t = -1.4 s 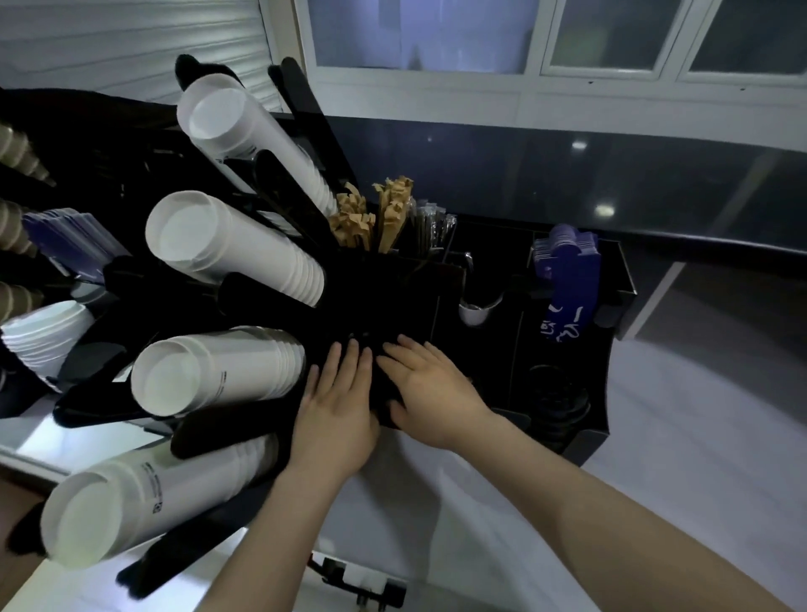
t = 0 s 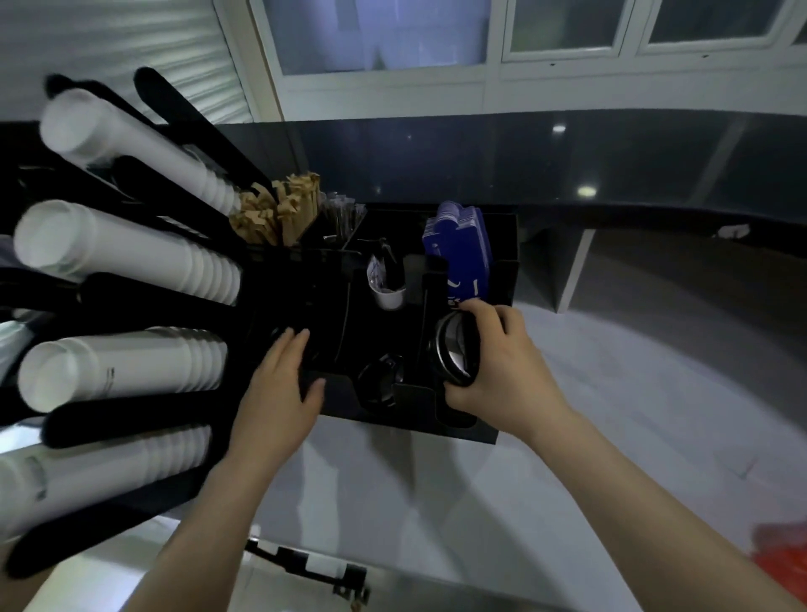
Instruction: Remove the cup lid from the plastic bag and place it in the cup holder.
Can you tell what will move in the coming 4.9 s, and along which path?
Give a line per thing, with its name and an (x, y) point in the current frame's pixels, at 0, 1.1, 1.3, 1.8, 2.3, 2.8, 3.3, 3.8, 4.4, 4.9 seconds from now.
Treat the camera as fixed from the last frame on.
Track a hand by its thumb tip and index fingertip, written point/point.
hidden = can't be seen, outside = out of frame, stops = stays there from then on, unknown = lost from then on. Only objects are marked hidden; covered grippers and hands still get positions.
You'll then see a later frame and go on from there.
stack of black cup lids: (456, 347) (421, 363) (398, 375) (15, 526) outside (43, 376) (121, 376) (129, 404) (97, 397) (97, 397)
stack of black cup lids: (293, 347) (297, 321) (286, 342) outside outside outside outside outside (4, 377) (87, 371)
left hand: (319, 375)/(304, 325) (297, 359)/(287, 281) (296, 385)/(271, 284) outside outside outside outside outside/(13, 329) (9, 415)/(19, 330) (82, 410)/(114, 328)
right hand: (445, 386)/(459, 301) (394, 399)/(435, 316) (366, 413)/(412, 321) outside/(10, 426) outside (35, 407)/(42, 339) (115, 408)/(118, 339) (116, 426)/(127, 384) (79, 421)/(94, 366) outside

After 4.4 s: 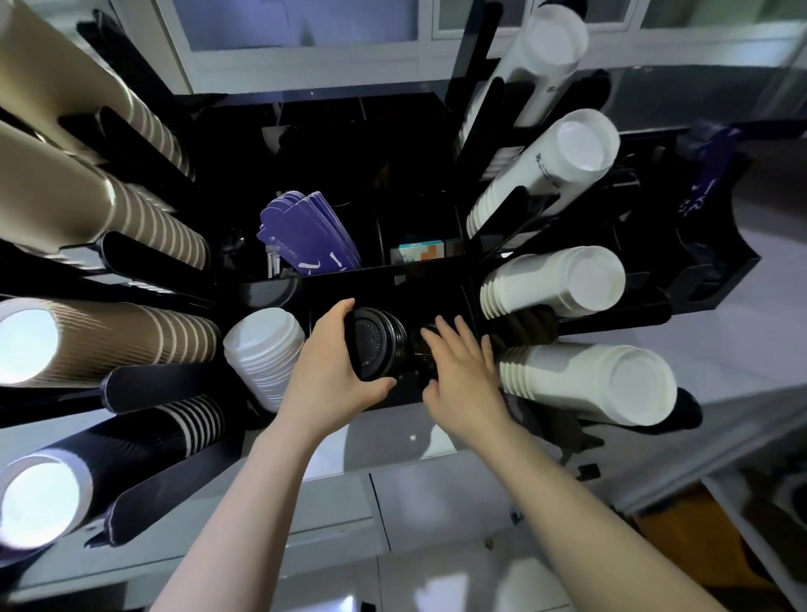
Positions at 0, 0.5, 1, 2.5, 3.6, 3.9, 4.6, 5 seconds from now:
stack of black cup lids: (377, 343) (441, 320) (440, 324) (410, 328) (767, 175) (743, 206) (650, 248) (620, 271)
stack of black cup lids: hidden hidden hidden (707, 262) (707, 262) (707, 262) (707, 247) (707, 239)
left hand: (394, 380)/(355, 296) (446, 361)/(435, 277) (443, 364)/(439, 284) (431, 370)/(399, 284) outside/(783, 115) (779, 237)/(749, 159) (668, 273)/(650, 210) (643, 301)/(626, 241)
right hand: (437, 375)/(424, 320) (536, 275)/(495, 236) (637, 247)/(603, 219) (645, 329)/(622, 299) (756, 266)/(739, 244) (727, 273)/(707, 223) (699, 281)/(685, 243) (715, 266)/(699, 212)

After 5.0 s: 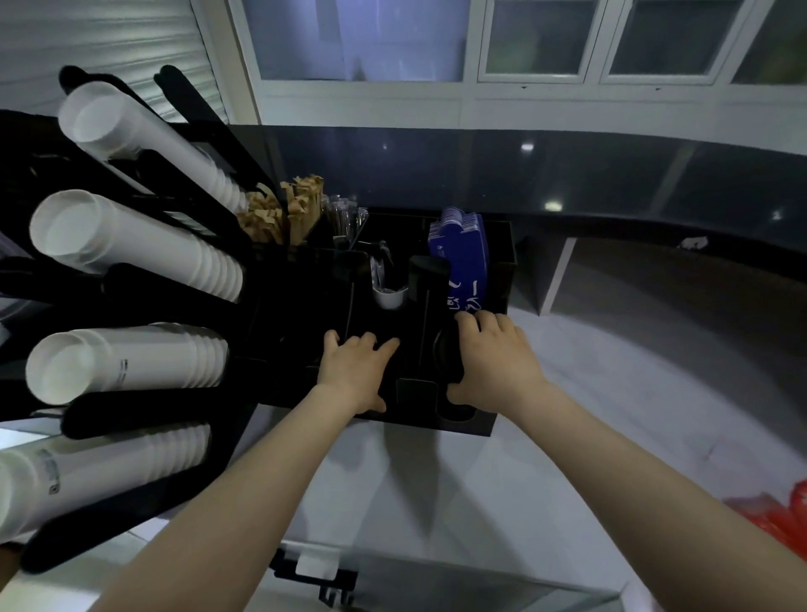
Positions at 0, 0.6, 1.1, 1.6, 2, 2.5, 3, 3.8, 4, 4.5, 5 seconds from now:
stack of black cup lids: (450, 350) (464, 338) (444, 331) (377, 343) (375, 351) (460, 347) (458, 372) (464, 381) stops
left hand: (389, 403)/(397, 329) (370, 387)/(389, 359) (344, 375)/(345, 318) (280, 392)/(286, 343) (296, 402)/(302, 349) (298, 409)/(307, 353) (299, 411)/(303, 360) (302, 402)/(308, 342) (305, 413)/(312, 349) (237, 392)/(237, 311) outside
right hand: (449, 385)/(457, 315) (462, 376)/(463, 299) (434, 368)/(444, 286) (366, 389)/(369, 319) (366, 386)/(365, 316) (445, 376)/(467, 307) (446, 410)/(449, 363) (387, 408)/(369, 372) (382, 415)/(366, 361) (266, 399)/(248, 345) outside

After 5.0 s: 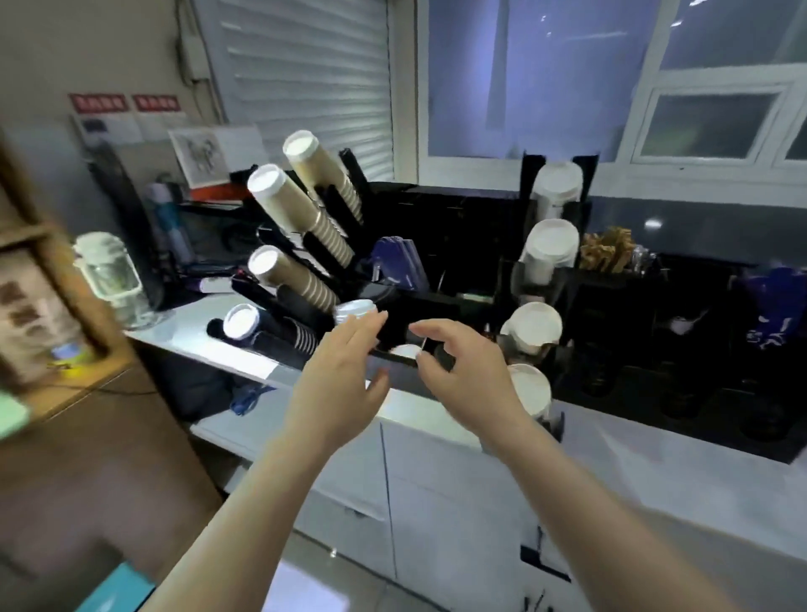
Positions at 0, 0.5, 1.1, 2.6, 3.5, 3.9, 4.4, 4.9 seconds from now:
stack of white cup lids: (356, 313) (356, 313) (349, 322) (397, 316) (400, 336) (399, 327) (357, 304) (350, 323)
left hand: (382, 366)/(386, 310) (297, 366)/(300, 323) (331, 379)/(334, 338) (353, 356)/(353, 320) (356, 371)/(363, 340) (357, 366)/(363, 339) (345, 360)/(337, 320) (339, 361)/(332, 326)
right hand: (420, 353)/(408, 324) (352, 359)/(345, 339) (343, 339)/(340, 299) (386, 333)/(402, 297) (402, 346)/(391, 323) (399, 343)/(396, 314) (360, 325)/(354, 296) (352, 337)/(343, 316)

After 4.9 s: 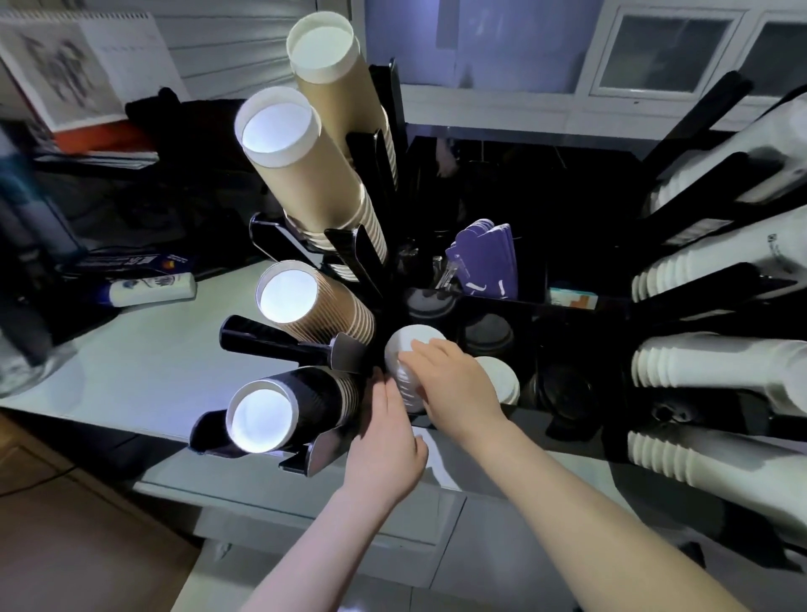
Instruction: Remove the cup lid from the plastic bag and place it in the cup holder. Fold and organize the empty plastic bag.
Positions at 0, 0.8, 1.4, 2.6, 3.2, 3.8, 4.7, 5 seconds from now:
stack of white cup lids: (414, 357) (496, 342) (491, 373) hidden (509, 450) hidden hidden hidden
left hand: (416, 426)/(389, 367) (430, 425)/(432, 376) (424, 415)/(433, 372) (457, 390)/(453, 337) (432, 558)/(440, 464) outside/(637, 496) outside outside
right hand: (425, 382)/(401, 348) (506, 374)/(507, 330) (508, 408)/(471, 368) (477, 369)/(463, 369) (471, 542)/(462, 490) outside/(727, 553) unknown

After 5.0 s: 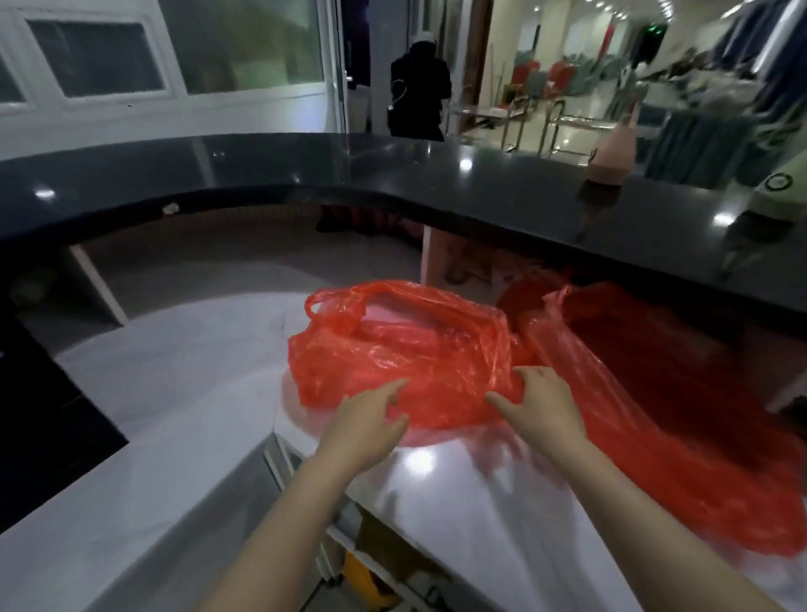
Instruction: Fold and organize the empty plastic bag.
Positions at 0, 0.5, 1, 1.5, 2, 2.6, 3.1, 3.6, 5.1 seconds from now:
red plastic bag: (403, 357) (375, 318) (373, 349) (301, 370) (337, 343) (378, 332) (369, 346) (368, 353) (346, 362)
left hand: (407, 415)/(411, 372) (407, 382)/(385, 342) (299, 387)/(315, 382) (243, 414)/(254, 423) (184, 412)/(194, 402) (132, 386)/(155, 380) (189, 430)/(186, 413) (161, 396)/(171, 394) (125, 429)/(65, 383)
right hand: (487, 396)/(511, 373) (418, 360)/(401, 341) (457, 368)/(467, 347) (355, 374)/(345, 356) (429, 340)/(431, 323) (516, 351)/(502, 321) (499, 357)/(494, 350) (492, 368)/(492, 363) (416, 407)/(406, 341)

